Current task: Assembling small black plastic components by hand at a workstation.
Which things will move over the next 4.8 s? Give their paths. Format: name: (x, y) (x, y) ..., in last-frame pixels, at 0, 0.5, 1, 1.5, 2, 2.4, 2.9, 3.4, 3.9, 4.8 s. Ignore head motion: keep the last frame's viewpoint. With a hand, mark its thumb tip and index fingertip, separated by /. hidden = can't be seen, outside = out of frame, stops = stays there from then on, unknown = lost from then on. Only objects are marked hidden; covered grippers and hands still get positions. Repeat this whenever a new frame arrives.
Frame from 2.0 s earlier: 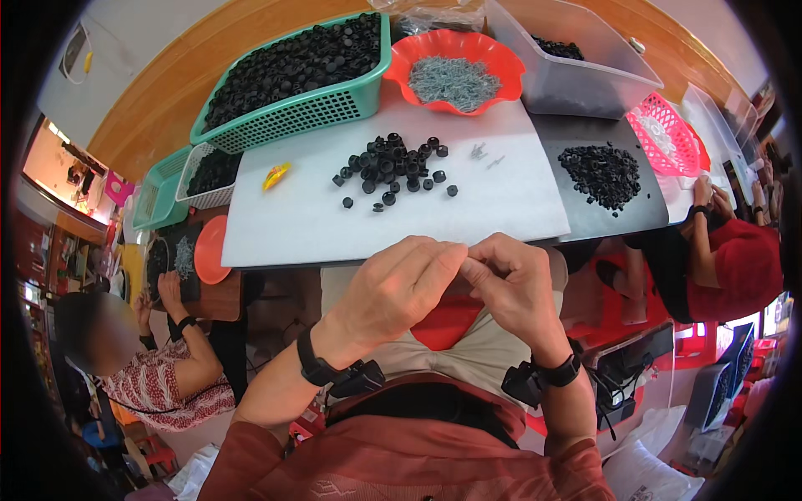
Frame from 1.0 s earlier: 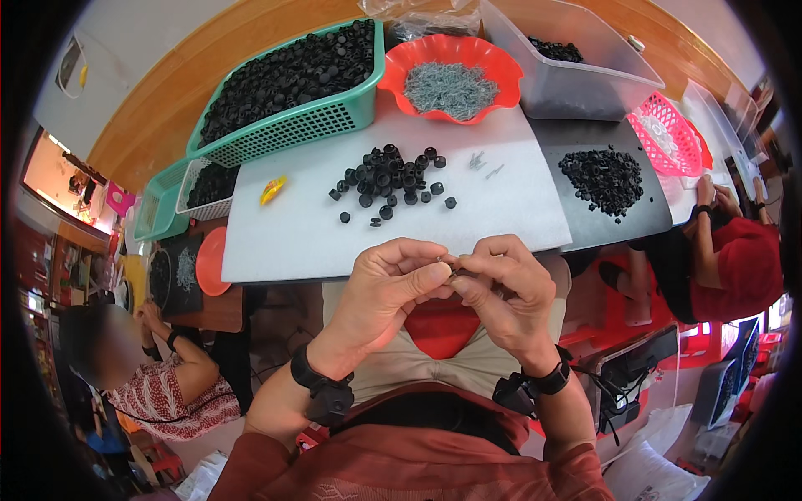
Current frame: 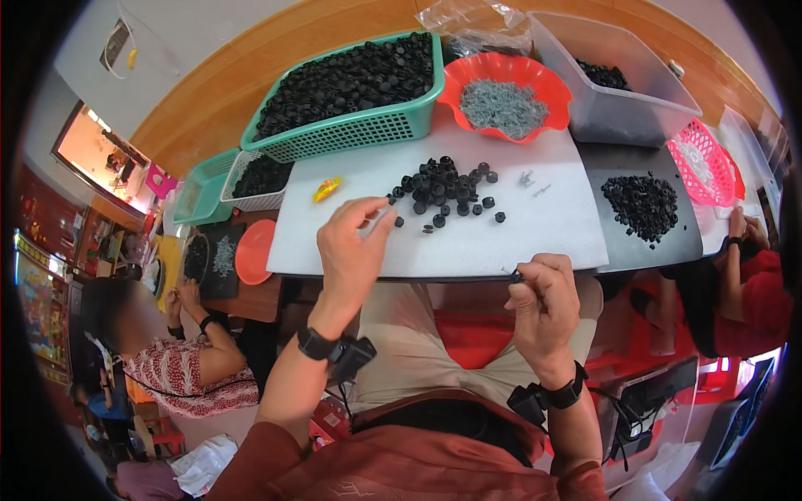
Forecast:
round black plastic cap: (391, 199) (390, 200) (390, 209) (390, 220) (388, 221) (391, 228) (405, 241) (419, 254) (430, 266) (447, 275)
small black plastic part with metal pin: (515, 277) (515, 281) (514, 281) (516, 285) (518, 285) (510, 280) (488, 275) (461, 271) (443, 276) (454, 282)
left hand: (391, 216)/(385, 204) (390, 209)/(386, 193) (387, 218)/(388, 203) (388, 228)/(388, 216) (389, 232)/(391, 219) (388, 237)/(390, 218) (390, 246)/(403, 229) (402, 259)/(413, 241) (416, 270)/(428, 253) (432, 279)/(445, 263)
right hand: (507, 284)/(518, 269) (509, 287)/(519, 276) (509, 289)/(519, 276) (510, 291)/(517, 278) (510, 293)/(519, 279) (504, 289)/(511, 275) (482, 283)/(491, 267) (453, 283)/(464, 263) (439, 288)/(450, 266) (447, 294)/(458, 276)

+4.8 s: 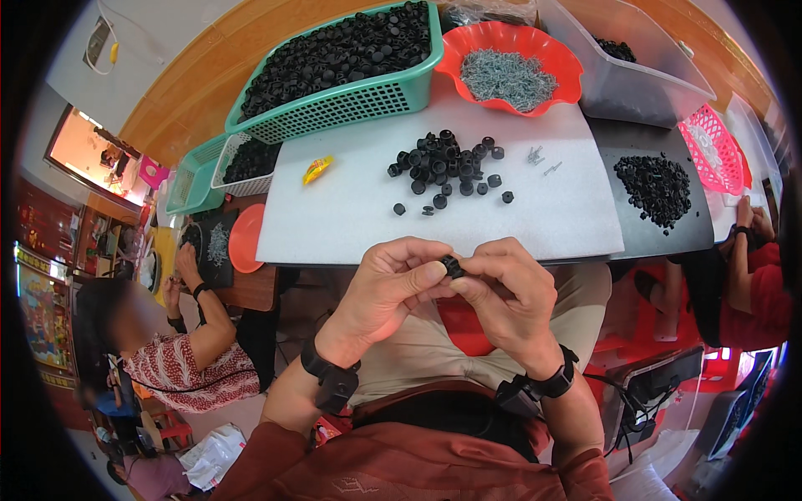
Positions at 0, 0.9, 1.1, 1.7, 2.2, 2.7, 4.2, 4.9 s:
round black plastic cap: (450, 266) (459, 265) (461, 266) (475, 269) (477, 287) hidden hidden hidden
small black plastic part with metal pin: (457, 271) (465, 268) (467, 269) (480, 272) hidden hidden hidden hidden
left hand: (433, 267)/(447, 249) (444, 266)/(459, 252) (447, 268)/(462, 254) (463, 277)/(476, 263) (466, 285)/(468, 271) (470, 290)/(465, 272) (336, 101)/(330, 87) (411, 215)/(408, 203)
right hand: (450, 284)/(462, 264) (467, 276)/(470, 257) (473, 275)/(472, 257) (476, 278)/(480, 267) (468, 301)/(465, 268) (468, 302)/(468, 278) (513, 206)/(514, 200) (517, 205)/(523, 191)

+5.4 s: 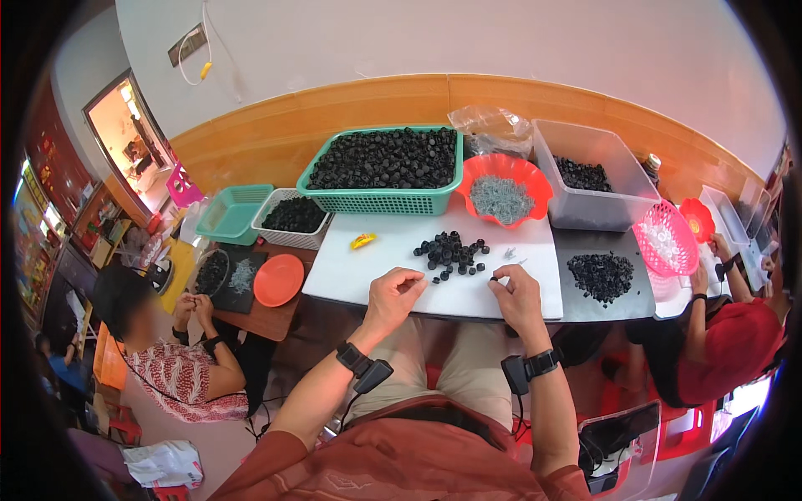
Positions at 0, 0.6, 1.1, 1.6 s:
left hand: (422, 284)/(421, 278) (385, 177)/(388, 172) (374, 170)/(370, 162) (399, 169)/(399, 159)

